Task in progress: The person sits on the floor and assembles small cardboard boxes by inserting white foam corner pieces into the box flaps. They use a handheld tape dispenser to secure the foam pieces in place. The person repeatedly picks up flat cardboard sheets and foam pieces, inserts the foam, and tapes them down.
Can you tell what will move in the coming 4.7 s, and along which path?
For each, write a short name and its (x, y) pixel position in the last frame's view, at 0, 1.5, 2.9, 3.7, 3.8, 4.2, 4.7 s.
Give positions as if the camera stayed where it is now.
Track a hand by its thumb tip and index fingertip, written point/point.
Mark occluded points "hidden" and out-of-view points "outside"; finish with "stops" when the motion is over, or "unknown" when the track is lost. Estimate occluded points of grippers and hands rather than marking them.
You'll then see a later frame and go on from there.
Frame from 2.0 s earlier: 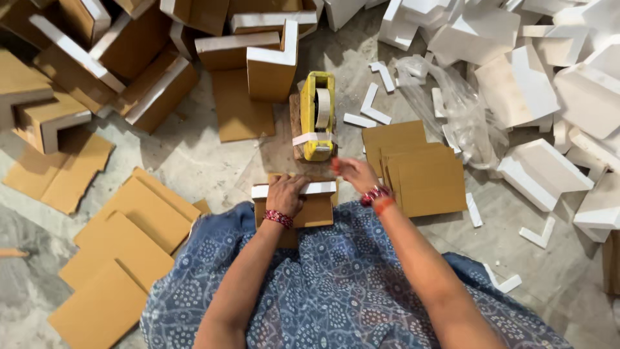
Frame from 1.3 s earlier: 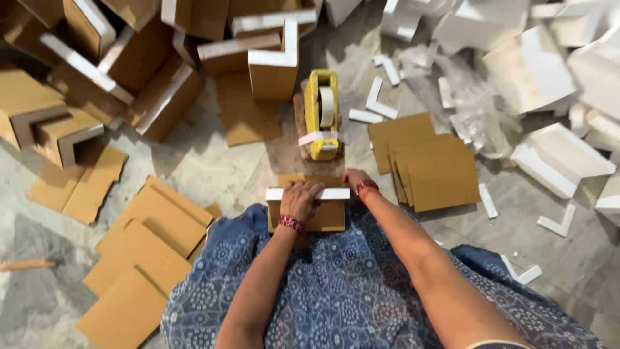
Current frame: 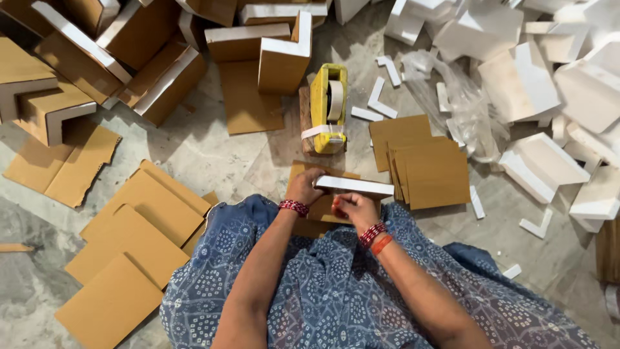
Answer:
cardboard-covered foam corner piece: (349, 196) (351, 207) (303, 193) (306, 193) (304, 197) (308, 198) (312, 196)
right hand: (337, 198)/(336, 199) (327, 185)/(328, 182) (347, 137)/(349, 138) (332, 189)/(342, 186) (335, 189)/(346, 186) (346, 160)/(346, 157) (332, 169)/(331, 170)

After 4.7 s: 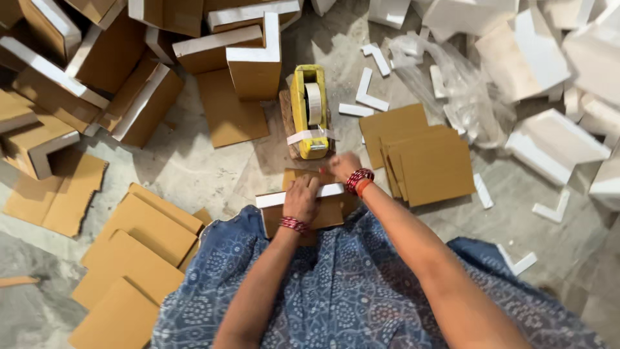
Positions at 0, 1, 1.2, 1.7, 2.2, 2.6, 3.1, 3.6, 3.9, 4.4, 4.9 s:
cardboard-covered foam corner piece: (302, 207) (316, 205) (332, 194) (343, 198) (353, 198) (344, 204) (350, 195) (353, 205) (351, 216) hidden hidden
left hand: (318, 195)/(319, 183) (294, 200)/(290, 183) (308, 190)/(304, 174) (319, 193)/(315, 177) (320, 201)/(320, 181) (316, 199)/(314, 189) (313, 194)/(312, 182) (316, 205)/(317, 190) (317, 218)/(321, 200) (295, 209)/(284, 174) (288, 214)/(304, 168)
right hand: (327, 173)/(327, 174) (343, 203)/(345, 184) (336, 145)/(339, 138) (328, 182)/(327, 180) (327, 200)/(325, 202) (333, 188)/(335, 188) (327, 178)/(331, 177) (333, 180)/(339, 174) (359, 204)/(355, 200) (548, 82)/(556, 76) (560, 142)/(577, 118)

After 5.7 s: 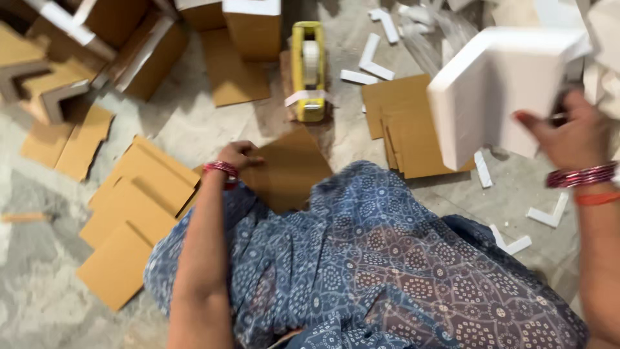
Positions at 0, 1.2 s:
white foam corner piece: (502, 92) (293, 188)
flat brown cardboard sheet: (288, 170) (275, 162)
left hand: (261, 161)/(253, 152) (256, 181)/(250, 158)
right hand: (519, 123)/(543, 118) (296, 173)/(285, 174)

